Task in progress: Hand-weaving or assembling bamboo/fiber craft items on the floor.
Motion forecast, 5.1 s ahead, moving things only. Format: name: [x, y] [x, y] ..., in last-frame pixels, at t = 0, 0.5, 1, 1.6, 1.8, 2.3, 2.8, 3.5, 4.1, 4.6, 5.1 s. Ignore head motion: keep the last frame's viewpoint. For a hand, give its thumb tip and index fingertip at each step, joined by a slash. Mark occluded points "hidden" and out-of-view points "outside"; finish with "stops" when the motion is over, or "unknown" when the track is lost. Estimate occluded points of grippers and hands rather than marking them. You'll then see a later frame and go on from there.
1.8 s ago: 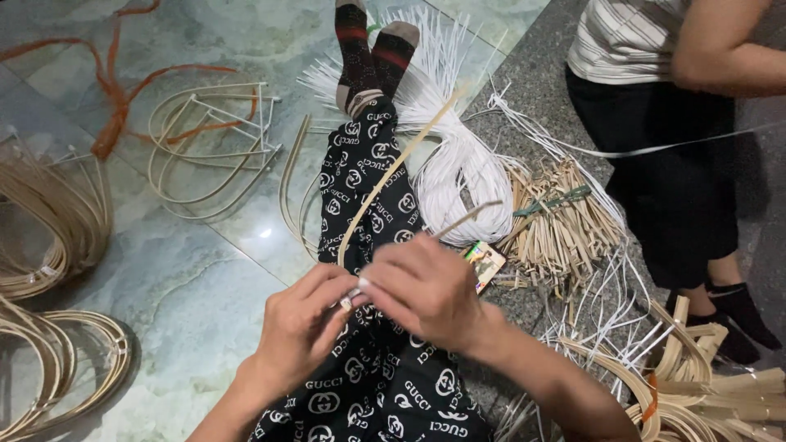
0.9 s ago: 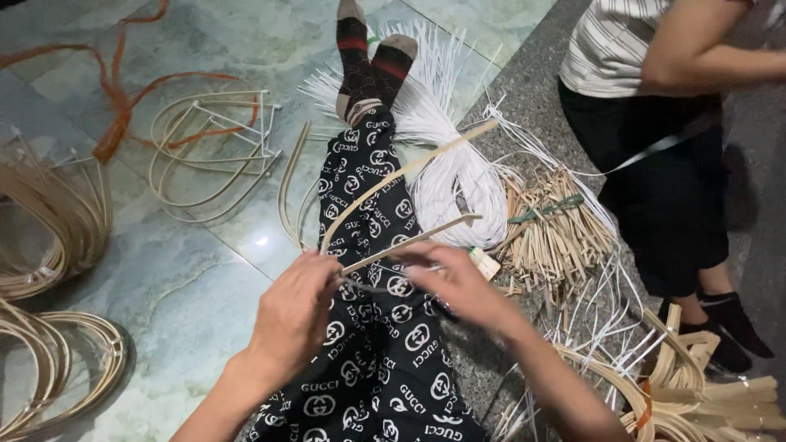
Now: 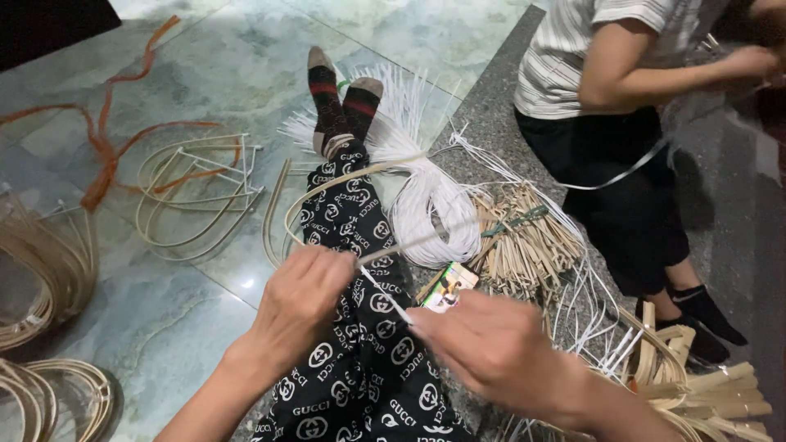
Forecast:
curved bamboo frame with crossbar: [344, 178] [406, 228] [390, 227] [379, 227] [388, 244] [399, 251] [402, 247] [387, 209] [352, 208] [339, 210] [364, 221]
white plastic binding strip: [387, 295] [404, 327] [398, 304] [404, 353] [433, 318] [450, 305] [455, 305] [496, 338] [373, 383] [398, 344] [429, 338]
left hand: [337, 281]/[349, 261] [366, 304]/[373, 293] [354, 320]/[368, 308] [356, 305]/[365, 293] [386, 351]/[402, 335] [390, 356]/[407, 338] [389, 353]/[410, 334] [369, 323]/[372, 310] [346, 335]/[371, 294] [302, 292]/[308, 276] [325, 304]/[338, 286]
right hand: [420, 333]/[413, 316] [423, 345]/[416, 358] [416, 330]/[421, 343] [437, 408]/[439, 428] [490, 245]/[476, 257] [497, 231]/[484, 247] [501, 234]/[486, 250] [442, 364]/[432, 367] [391, 430]/outside [484, 412]/[477, 403] [553, 370]/[551, 357]

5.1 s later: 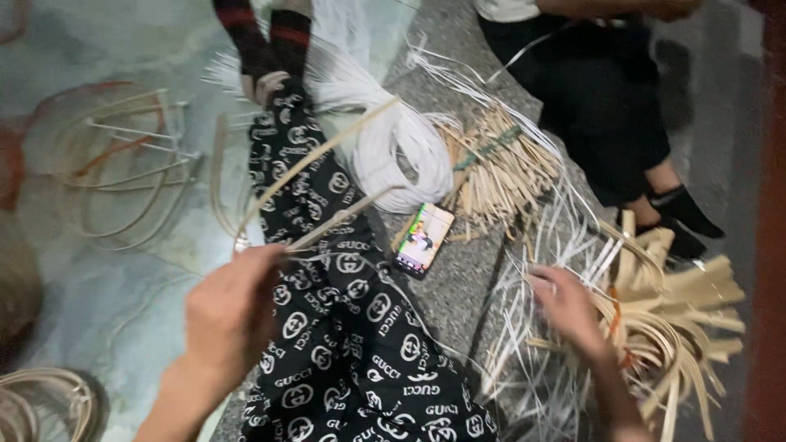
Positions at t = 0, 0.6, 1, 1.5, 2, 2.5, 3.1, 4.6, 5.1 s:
curved bamboo frame with crossbar: [295, 172] [225, 184] [223, 190] [214, 207] [193, 216] [184, 215] [181, 206] [193, 205] [193, 227]
white plastic binding strip: [393, 289] [315, 296] [313, 323] [318, 333] [316, 328] [309, 338] [316, 310] [342, 282] [290, 310]
left hand: [270, 274]/[278, 253] [284, 297]/[286, 275] [256, 316]/[269, 264] [254, 324]/[262, 272] [246, 318]/[249, 275] [243, 311]/[244, 275] [273, 306]/[267, 285] [281, 325]/[285, 289] [208, 283]/[201, 261]
right hand: [535, 285]/[533, 272] [320, 311]/[325, 295] [351, 354]/[346, 370] [354, 347]/[360, 364] [358, 345]/[371, 357] [349, 372]/[363, 382] [387, 350]/[381, 355] [383, 292]/[370, 316] [343, 353]/[341, 364]

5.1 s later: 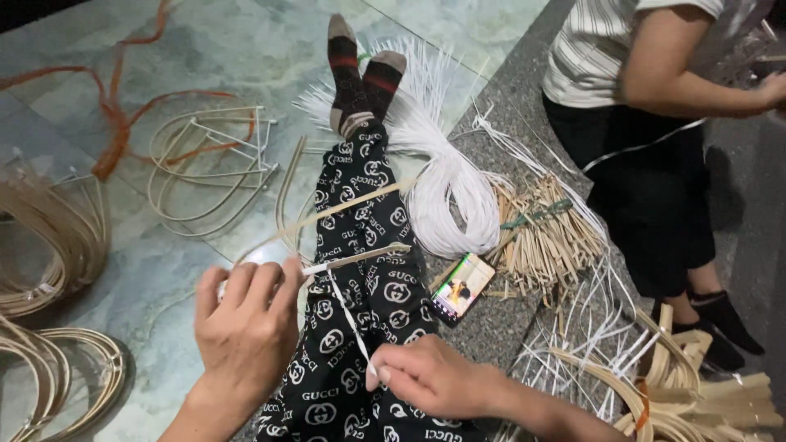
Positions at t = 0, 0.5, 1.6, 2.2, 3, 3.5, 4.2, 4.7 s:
curved bamboo frame with crossbar: [295, 227] [312, 263] [339, 272] [327, 262] [323, 272] [324, 281] [335, 265] [333, 274]
white plastic binding strip: [350, 319] [373, 261] [361, 351] [369, 334] [365, 342] [369, 347] [382, 364] [377, 326]
left hand: [292, 278]/[295, 257] [326, 336]/[344, 303] [318, 332]/[339, 290] [324, 340]/[339, 299] [312, 353]/[339, 302] [319, 352]/[343, 304] [340, 338]/[357, 298] [339, 344]/[357, 309]
right hand: [384, 374]/[379, 385] [398, 210]/[397, 226] [386, 390]/[387, 408] [400, 359]/[390, 375] [380, 346]/[385, 369] [390, 363]/[389, 381] [428, 417]/[403, 426] [386, 354]/[371, 333]

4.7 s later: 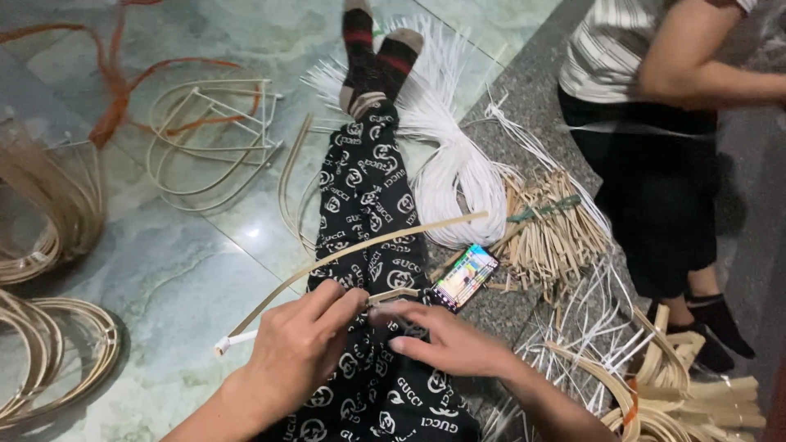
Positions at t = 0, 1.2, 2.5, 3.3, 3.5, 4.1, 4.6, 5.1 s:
curved bamboo frame with crossbar: [338, 255] [336, 260] [316, 255] [303, 248] [314, 253] [311, 259] [316, 258] [308, 246]
white plastic binding strip: [381, 312] [376, 342] [376, 293] [400, 330] [386, 297] [392, 325] [386, 295] [383, 352]
left hand: [341, 328]/[362, 294] [337, 333]/[360, 290] [350, 339]/[361, 309] [346, 339]/[362, 308] [366, 342]/[371, 318] [369, 353]/[370, 335] [356, 355]/[362, 347] [360, 344]/[371, 320]
right hand: [389, 340]/[374, 319] [391, 362]/[396, 380] [387, 274]/[387, 291] [417, 329]/[404, 350] [394, 279]/[396, 289] [409, 309]/[410, 322] [445, 271]/[433, 288] [436, 274]/[420, 299]

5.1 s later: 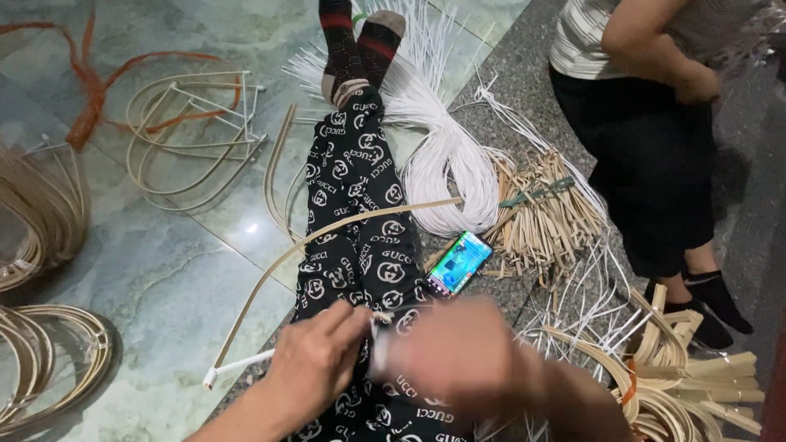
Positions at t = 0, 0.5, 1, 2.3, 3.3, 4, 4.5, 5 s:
curved bamboo frame with crossbar: [301, 243] [299, 250] [321, 251] [337, 357] [271, 359] [256, 379] stops
white plastic binding strip: [379, 347] [384, 358] [414, 357] [509, 381] [426, 391] [436, 385] [432, 387] [417, 389]
left hand: [356, 339]/[367, 316] [337, 331]/[346, 310] [378, 336]/[388, 336] [426, 211]/[434, 200] [372, 353]/[382, 344] [398, 415]/[383, 381] [392, 407]/[384, 387] [394, 411]/[391, 384]
right hand: [430, 269]/[415, 295] [433, 401]/[452, 410] [421, 343]/[411, 329] [494, 340]/[492, 340] [392, 350]/[393, 344] [384, 357]/[382, 357] [376, 360]/[378, 355] [384, 353]/[381, 352]

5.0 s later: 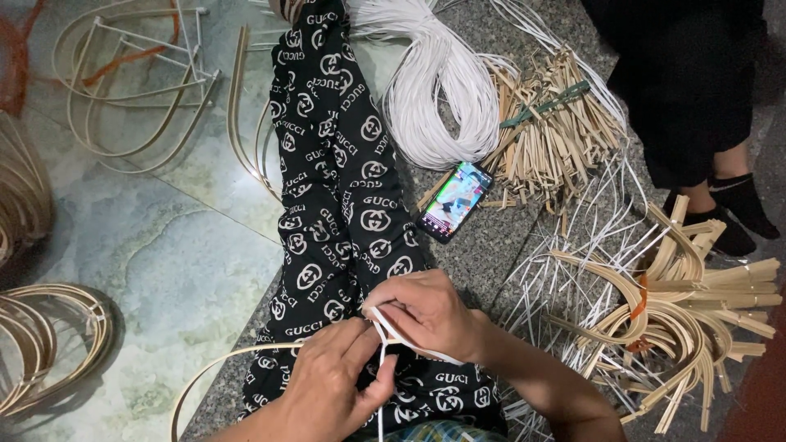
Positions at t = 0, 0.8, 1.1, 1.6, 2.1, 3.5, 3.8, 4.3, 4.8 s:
curved bamboo frame with crossbar: [233, 352] [240, 354] [241, 352] [239, 358] [235, 359] [245, 322] [368, 362] [377, 367] [335, 348]
white plastic binding strip: [411, 344] [466, 300] [457, 346] [397, 363] [394, 324] [408, 293] [422, 294] [433, 290] [375, 288]
left hand: [390, 363]/[384, 335] [358, 371]/[392, 333] [355, 373]/[391, 332] [363, 362]/[388, 331] [363, 366]/[385, 333] [329, 277]/[348, 255] [367, 285]/[378, 272] [378, 306]/[392, 292] [326, 266]/[333, 252]
right hand: [372, 307]/[368, 307] [484, 292]/[479, 303] [512, 326]/[516, 345] [413, 383]/[403, 382] [412, 315]/[404, 317] [478, 330]/[477, 351] [467, 310]/[460, 298] [405, 301]/[398, 291] [427, 322]/[410, 319]

